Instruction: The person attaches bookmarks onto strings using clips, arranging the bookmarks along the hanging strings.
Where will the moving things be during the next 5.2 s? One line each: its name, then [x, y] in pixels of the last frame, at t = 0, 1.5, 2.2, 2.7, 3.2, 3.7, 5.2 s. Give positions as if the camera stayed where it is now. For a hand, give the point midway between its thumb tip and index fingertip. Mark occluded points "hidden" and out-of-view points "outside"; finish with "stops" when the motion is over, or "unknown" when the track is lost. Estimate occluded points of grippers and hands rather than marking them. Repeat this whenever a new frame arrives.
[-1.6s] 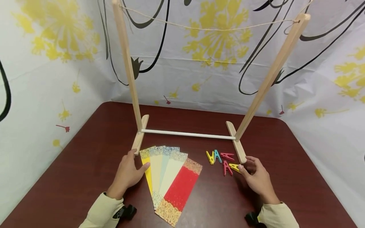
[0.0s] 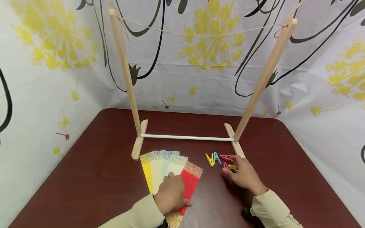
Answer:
red bookmark with gold ends: [186, 191] [180, 187] [175, 181] [173, 169] [169, 154] [165, 143] [158, 115]
red clothespin: [225, 167] [226, 168] [225, 169] [225, 169] [227, 167] [231, 164] [225, 124]
left hand: [188, 198] [183, 182] [178, 177] [174, 164] [169, 152] [164, 142] [155, 115]
right hand: [230, 165] [229, 175] [228, 177] [232, 176] [236, 173] [238, 170] [232, 126]

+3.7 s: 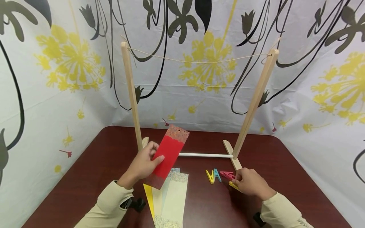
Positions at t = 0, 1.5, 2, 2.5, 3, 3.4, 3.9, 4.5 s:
red bookmark with gold ends: [167, 156] [161, 129] [161, 120] [160, 112] [156, 106] [153, 100] [153, 95] [153, 90]
red clothespin: [232, 178] [223, 137] [219, 124] [213, 109] [210, 96] [204, 84] [194, 74] [184, 64]
left hand: [166, 155] [158, 129] [158, 121] [157, 113] [153, 106] [150, 100] [151, 95] [151, 91]
right hand: [239, 183] [230, 139] [226, 123] [220, 108] [215, 94] [209, 82] [199, 71] [189, 60]

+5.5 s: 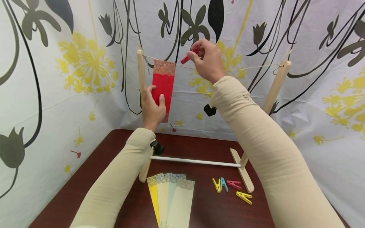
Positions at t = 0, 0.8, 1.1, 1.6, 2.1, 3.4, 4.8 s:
red clothespin: [187, 58] [172, 53] [170, 54] [166, 58] [164, 61] [160, 66] [160, 65]
left hand: [162, 90] [167, 90] [167, 91] [167, 91] [167, 92] [172, 94] [183, 110]
right hand: [194, 51] [181, 44] [177, 46] [173, 49] [169, 52] [167, 54] [212, 78]

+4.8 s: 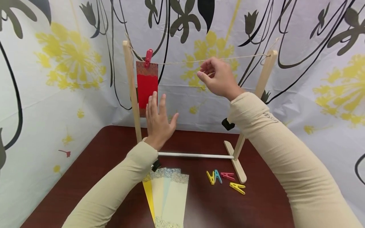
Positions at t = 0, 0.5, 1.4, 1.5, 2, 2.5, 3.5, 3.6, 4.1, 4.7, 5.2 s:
left hand: [175, 104] [170, 118] [172, 153] [173, 156] [178, 170] [183, 181] [189, 193] [189, 195] [187, 194] [183, 193] [180, 188]
right hand: [203, 71] [219, 94] [239, 136] [241, 139] [247, 155] [245, 163] [241, 177] [240, 179] [240, 182] stops

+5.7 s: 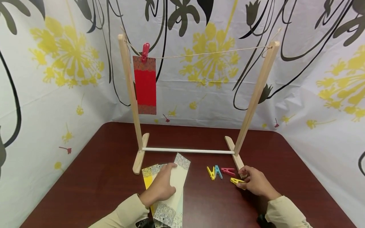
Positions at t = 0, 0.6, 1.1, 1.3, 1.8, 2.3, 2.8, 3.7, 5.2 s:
cream bookmark with patterned ends: [174, 189] [175, 175] [175, 162] [175, 157] [176, 148] [180, 140] [183, 132] [182, 122] [175, 106]
yellow clothespin: [238, 182] [238, 182] [238, 182] [239, 182] [239, 175] [238, 169] [236, 161] [234, 147] [216, 111]
left hand: [177, 177] [177, 165] [178, 155] [178, 151] [179, 142] [180, 134] [182, 130] [180, 122] [185, 107]
right hand: [242, 181] [244, 184] [244, 184] [244, 183] [244, 177] [244, 171] [241, 163] [240, 148] [223, 112]

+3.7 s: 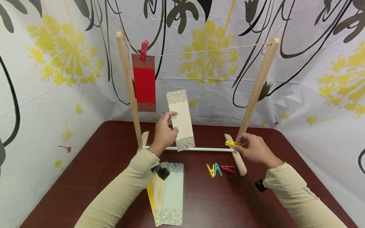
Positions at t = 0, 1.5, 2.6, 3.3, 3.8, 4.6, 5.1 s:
cream bookmark with patterned ends: [181, 120] [175, 104] [174, 93] [171, 86] [171, 84] stops
yellow clothespin: [233, 145] [215, 109] [202, 75] [195, 62] [194, 50] [177, 47] [172, 53]
left hand: [179, 120] [184, 105] [181, 94] [179, 88] stops
right hand: [239, 146] [222, 109] [210, 75] [202, 58] [200, 44] [186, 37] [179, 42]

